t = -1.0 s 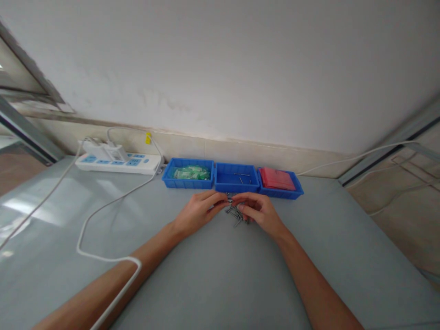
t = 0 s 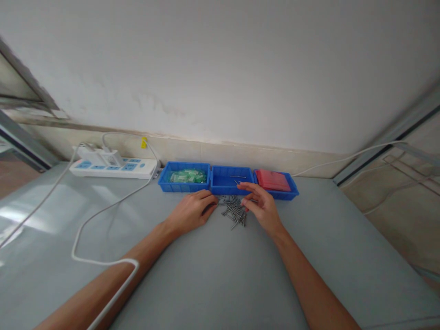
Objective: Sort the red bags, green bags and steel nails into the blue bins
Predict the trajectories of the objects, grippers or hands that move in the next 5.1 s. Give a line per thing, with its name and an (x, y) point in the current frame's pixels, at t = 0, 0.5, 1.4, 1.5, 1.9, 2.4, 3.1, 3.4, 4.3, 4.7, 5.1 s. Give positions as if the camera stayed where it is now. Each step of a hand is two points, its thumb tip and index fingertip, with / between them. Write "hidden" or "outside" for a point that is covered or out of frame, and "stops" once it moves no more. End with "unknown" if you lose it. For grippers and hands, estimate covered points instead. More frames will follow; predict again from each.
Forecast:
steel nail: hidden (225, 197) (229, 202) (230, 201) (237, 193) (241, 183) hidden hidden hidden hidden hidden
steel nail: hidden hidden hidden hidden hidden hidden (228, 201) (228, 203) (235, 185) hidden hidden
left hand: (215, 204)/(217, 206) (221, 200)/(220, 201) (228, 204)/(225, 204) (228, 204)/(225, 204) (225, 203)/(223, 202) (219, 209)/(218, 211) (223, 205)/(223, 206) (224, 208)/(224, 208) (217, 204)/(215, 205) (215, 203)/(214, 205) (218, 201)/(217, 202)
right hand: (242, 200)/(240, 186) (239, 204)/(236, 190) (232, 203)/(232, 202) (232, 202)/(232, 201) (239, 193)/(240, 192) (249, 189)/(247, 186) (234, 203)/(232, 198) (230, 208)/(227, 205) (245, 199)/(241, 185) (247, 195)/(249, 177) (245, 196)/(245, 184)

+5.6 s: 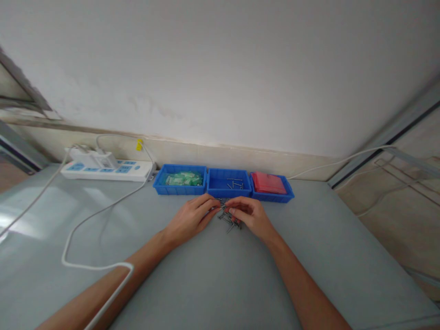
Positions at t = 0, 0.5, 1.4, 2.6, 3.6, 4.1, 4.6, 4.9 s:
steel nail: hidden hidden hidden hidden (222, 208) (223, 206) (228, 199) hidden
right hand: (228, 212)/(225, 206) (232, 207)/(229, 203) (242, 200)/(243, 183) (242, 200)/(242, 190) (230, 218)/(223, 217) (231, 214)/(224, 210) (236, 208)/(231, 199) (239, 204)/(238, 183)

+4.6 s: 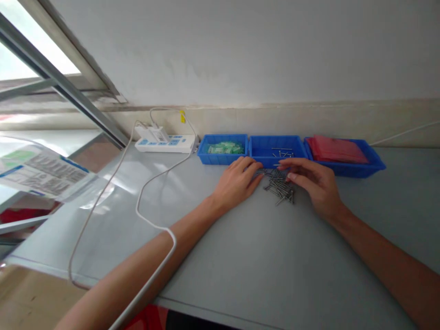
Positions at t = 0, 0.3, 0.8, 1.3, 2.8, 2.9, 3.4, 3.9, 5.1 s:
steel nail: hidden hidden hidden (274, 172) (276, 173) (277, 174) (282, 164) (290, 156) hidden
left hand: (266, 177)/(263, 171) (261, 175)/(259, 173) (260, 175)/(259, 176) (268, 178)/(270, 176) (271, 178)/(272, 175) (273, 180)/(273, 178) (275, 183)/(277, 172) (266, 178)/(268, 174) (268, 174)/(269, 174)
right hand: (288, 176)/(281, 166) (292, 171)/(291, 146) (292, 173)/(290, 159) (285, 181)/(276, 169) (285, 183)/(276, 172) (284, 184)/(275, 177) (293, 174)/(284, 164) (293, 169)/(286, 165) (287, 177)/(279, 167)

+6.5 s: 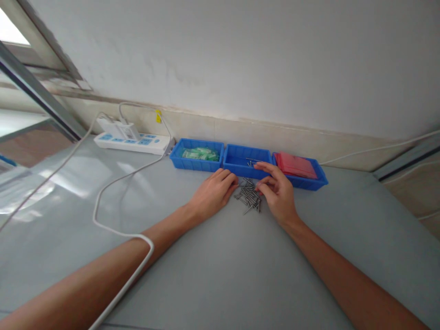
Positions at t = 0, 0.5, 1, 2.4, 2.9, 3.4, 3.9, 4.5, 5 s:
steel nail: hidden hidden hidden (240, 176) (242, 181) (252, 167) hidden hidden hidden
steel nail: hidden hidden hidden hidden hidden hidden hidden (243, 188) (238, 176)
left hand: (237, 185)/(236, 188) (240, 187)/(242, 188) (239, 187)/(242, 188) (236, 180)/(237, 181) (238, 184)/(240, 183) (236, 186)/(236, 186) (238, 187)/(240, 189) (240, 191)/(245, 191) (236, 176)/(233, 175)
right hand: (258, 184)/(258, 165) (255, 189)/(249, 181) (255, 191)/(246, 184) (258, 185)/(253, 172) (252, 193)/(244, 183) (260, 183)/(254, 167) (258, 182)/(262, 156) (259, 184)/(259, 164) (250, 192)/(242, 182)

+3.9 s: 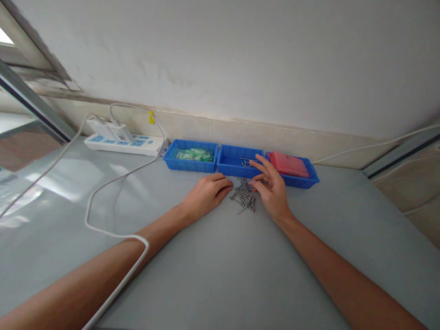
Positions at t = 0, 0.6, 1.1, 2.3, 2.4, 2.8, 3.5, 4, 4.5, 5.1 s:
steel nail: hidden (236, 188) (231, 176) (247, 162) hidden hidden hidden hidden hidden hidden
steel nail: hidden hidden hidden hidden (236, 189) (235, 181) (235, 184) (241, 176) hidden hidden
left hand: (232, 187)/(234, 190) (234, 191)/(238, 192) (229, 176)/(227, 176) (238, 194)/(237, 188) (235, 192)/(235, 189) (234, 183)/(232, 184) (236, 182)/(234, 182) (235, 180)/(233, 178) (234, 190)/(235, 189) (234, 184)/(232, 185)
right hand: (252, 183)/(255, 156) (252, 184)/(252, 165) (244, 193)/(235, 182) (255, 181)/(250, 162) (254, 182)/(251, 160) (253, 184)/(249, 167) (243, 193)/(235, 187) (251, 184)/(244, 178) (254, 181)/(252, 159) (252, 185)/(247, 168)

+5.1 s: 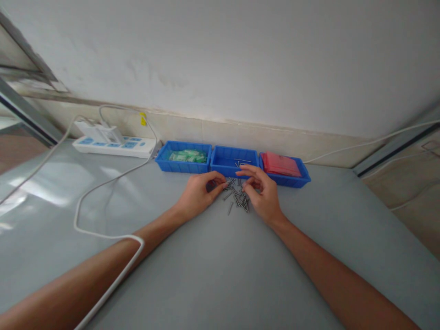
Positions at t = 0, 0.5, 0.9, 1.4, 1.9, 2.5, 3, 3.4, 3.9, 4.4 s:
steel nail: (229, 182) (231, 183) (231, 184) (240, 169) hidden hidden hidden hidden hidden hidden
steel nail: hidden hidden hidden hidden (230, 187) (233, 181) (231, 183) (236, 180) (240, 164) hidden
left hand: (227, 184)/(226, 186) (229, 186)/(229, 185) (230, 188)/(229, 183) (231, 192)/(231, 188) (228, 189)/(228, 191) (229, 184)/(227, 185) (231, 182)/(228, 184) (231, 193)/(230, 191) (228, 190)/(230, 191) (226, 183)/(229, 180)
right hand: (245, 185)/(240, 169) (240, 190)/(230, 184) (239, 190)/(230, 186) (248, 180)/(242, 168) (249, 178)/(249, 158) (243, 185)/(239, 171) (243, 187)/(235, 185) (244, 183)/(238, 182) (248, 179)/(244, 162) (246, 181)/(245, 164)

